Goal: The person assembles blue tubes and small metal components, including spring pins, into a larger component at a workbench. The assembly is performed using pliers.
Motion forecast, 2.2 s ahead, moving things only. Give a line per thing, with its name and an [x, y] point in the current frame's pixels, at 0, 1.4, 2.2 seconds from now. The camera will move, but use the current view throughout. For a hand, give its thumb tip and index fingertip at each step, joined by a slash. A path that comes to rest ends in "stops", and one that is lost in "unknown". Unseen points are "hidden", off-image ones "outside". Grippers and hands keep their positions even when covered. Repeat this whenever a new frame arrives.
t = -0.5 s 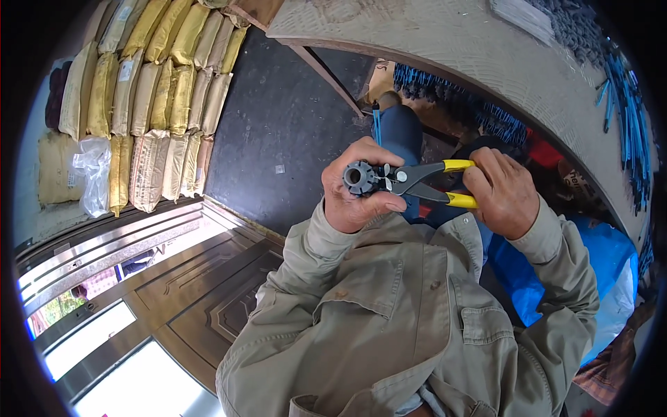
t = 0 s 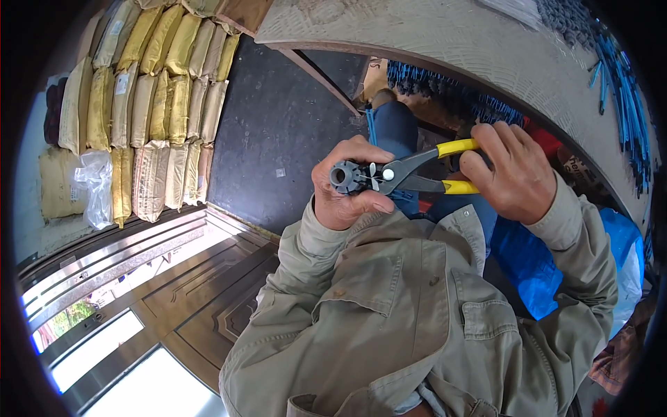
yellow-handled pliers: [422, 171] [412, 186] [472, 175]
gray slotted hub with blue ribs: [347, 177] [359, 167] [387, 176]
left hand: [395, 222]/[384, 158] [400, 203]/[392, 148] [411, 219]/[409, 152]
right hand: [469, 173]/[482, 163] [440, 200]/[433, 186] [507, 194]/[500, 174]

